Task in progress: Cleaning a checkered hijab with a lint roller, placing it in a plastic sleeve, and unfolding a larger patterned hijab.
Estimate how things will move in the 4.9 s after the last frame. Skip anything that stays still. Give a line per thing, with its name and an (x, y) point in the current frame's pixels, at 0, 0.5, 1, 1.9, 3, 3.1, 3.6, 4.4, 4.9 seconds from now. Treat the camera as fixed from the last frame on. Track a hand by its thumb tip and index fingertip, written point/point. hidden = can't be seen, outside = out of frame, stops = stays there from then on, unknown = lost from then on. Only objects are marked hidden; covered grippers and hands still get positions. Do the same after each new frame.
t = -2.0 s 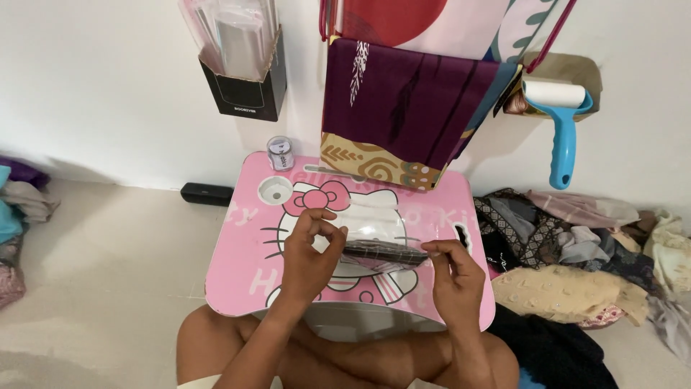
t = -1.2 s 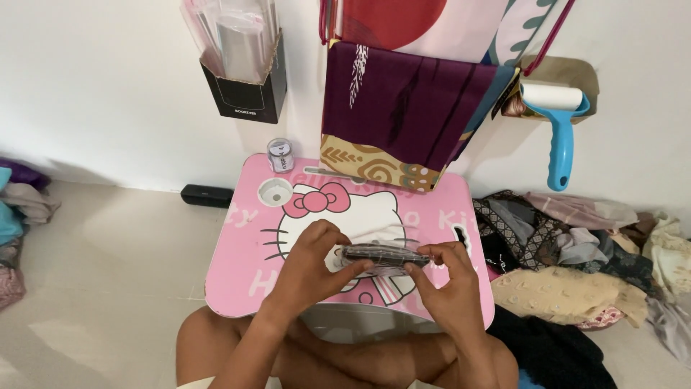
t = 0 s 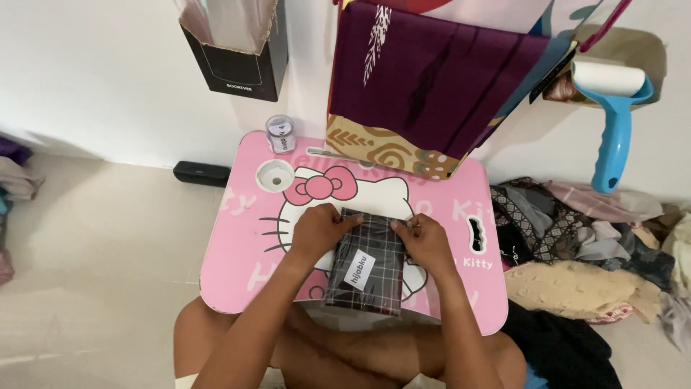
black checkered hijab in plastic sleeve: (368, 265) (371, 261) (366, 250) (362, 246) stops
left hand: (360, 221)/(337, 229) (368, 247)/(337, 217) (328, 265)/(313, 238) (367, 248)/(361, 220) stops
right hand: (398, 225)/(408, 231) (394, 233)/(401, 212) (409, 263)/(413, 255) (370, 237)/(370, 214) stops

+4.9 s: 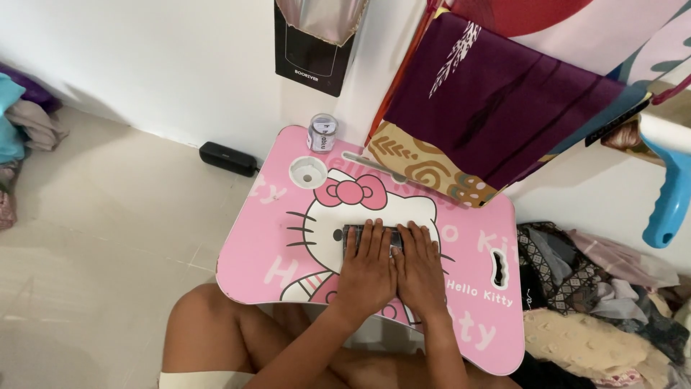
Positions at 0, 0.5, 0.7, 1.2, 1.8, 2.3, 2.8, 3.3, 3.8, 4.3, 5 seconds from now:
black checkered hijab in plastic sleeve: (389, 253) (388, 253) (389, 253) (388, 250) (388, 252) (389, 251) (390, 250) (396, 258) (419, 241) (431, 268) (435, 264)
left hand: (392, 259)/(389, 231) (391, 260)/(389, 231) (391, 260)/(389, 231) (392, 259)/(389, 230) (390, 258)/(390, 226) (392, 258)/(389, 224) (392, 257)/(388, 224) (394, 258)/(387, 223) (408, 257)/(385, 214) (419, 259)/(418, 231) (434, 251)/(431, 238)
right hand: (395, 248)/(399, 228) (394, 248)/(399, 228) (394, 248)/(399, 228) (393, 249)/(391, 226) (392, 248)/(390, 225) (395, 249)/(395, 222) (395, 250)/(394, 223) (422, 256)/(442, 247) (442, 241)/(448, 221) (451, 274)/(458, 248) (464, 268)/(466, 256)

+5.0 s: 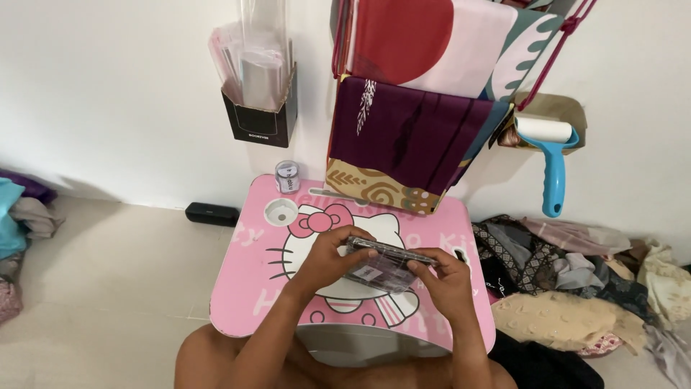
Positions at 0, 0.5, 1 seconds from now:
black checkered hijab in plastic sleeve: (384, 265) (382, 284) (382, 302)
left hand: (375, 252)/(373, 244) (381, 243)/(370, 241) (377, 247)/(360, 262)
right hand: (412, 264)/(413, 254) (420, 252)/(415, 251) (420, 267)/(418, 266)

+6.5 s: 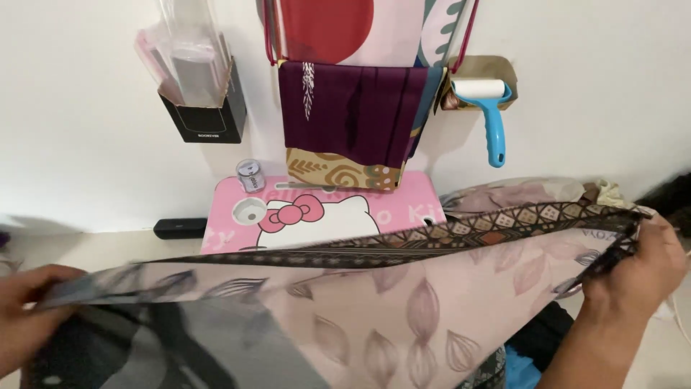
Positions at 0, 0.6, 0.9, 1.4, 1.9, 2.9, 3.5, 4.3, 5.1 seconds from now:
large grey patterned hijab with brown border: (345, 308) (342, 305) (325, 312) (323, 320) (336, 341) (344, 359) (345, 357) (369, 355) (375, 350)
left hand: (96, 302)/(107, 290) (151, 291)/(144, 287) (224, 292)/(201, 258) (353, 303)/(348, 294) (331, 350)/(346, 331) (305, 335)/(312, 348) (317, 345)/(312, 346) outside (347, 323)/(356, 336)
right hand: (636, 221)/(632, 218) (546, 222)/(540, 218) (438, 247)/(427, 250) (357, 332)/(359, 320) (384, 344)/(378, 337) (418, 319)/(414, 309) (426, 310)/(420, 307) (443, 282)/(462, 287) (441, 279)/(431, 272)

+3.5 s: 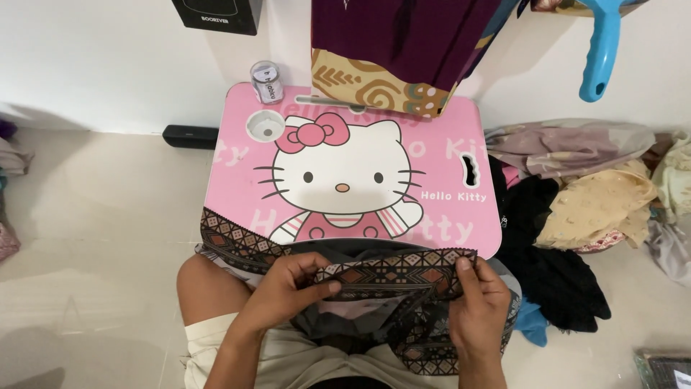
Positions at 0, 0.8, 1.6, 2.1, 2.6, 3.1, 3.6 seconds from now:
large grey patterned hijab with brown border: (367, 297) (394, 300) (400, 294) (396, 292) (400, 294) (393, 299) (387, 295)
left hand: (338, 282)/(333, 282) (453, 379)/(464, 365) (372, 263)/(381, 277) (348, 260)/(359, 266) (288, 265)/(304, 256) (262, 272)/(264, 263) (226, 261)/(228, 226)
right hand: (461, 260)/(454, 256) (491, 236)/(514, 245) (486, 231)/(477, 222) (473, 233)/(466, 220) (504, 248)/(504, 238) (516, 265)/(513, 271) (542, 275)/(536, 287)

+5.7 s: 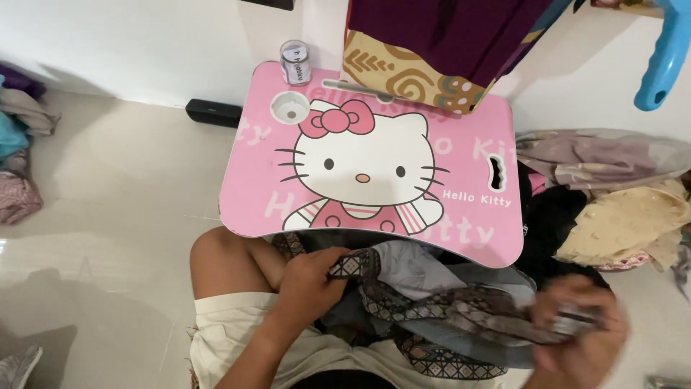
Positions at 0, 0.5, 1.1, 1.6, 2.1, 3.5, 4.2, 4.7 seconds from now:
large grey patterned hijab with brown border: (421, 303) (409, 304) (405, 307) (399, 366) (417, 368) (401, 296) (396, 306) (391, 301)
left hand: (335, 274)/(353, 250) (358, 295)/(347, 292) (297, 264)/(304, 249) (300, 289)/(304, 257) (313, 317)/(313, 278) (338, 269)/(334, 276) (365, 270)/(358, 248) (309, 284)/(295, 284)
right hand: (576, 309)/(574, 305) (420, 282)/(418, 279) (417, 335)/(399, 334) outside (325, 379)/outside (365, 266)/(370, 263) (397, 254)/(396, 248) (418, 267)/(415, 251)

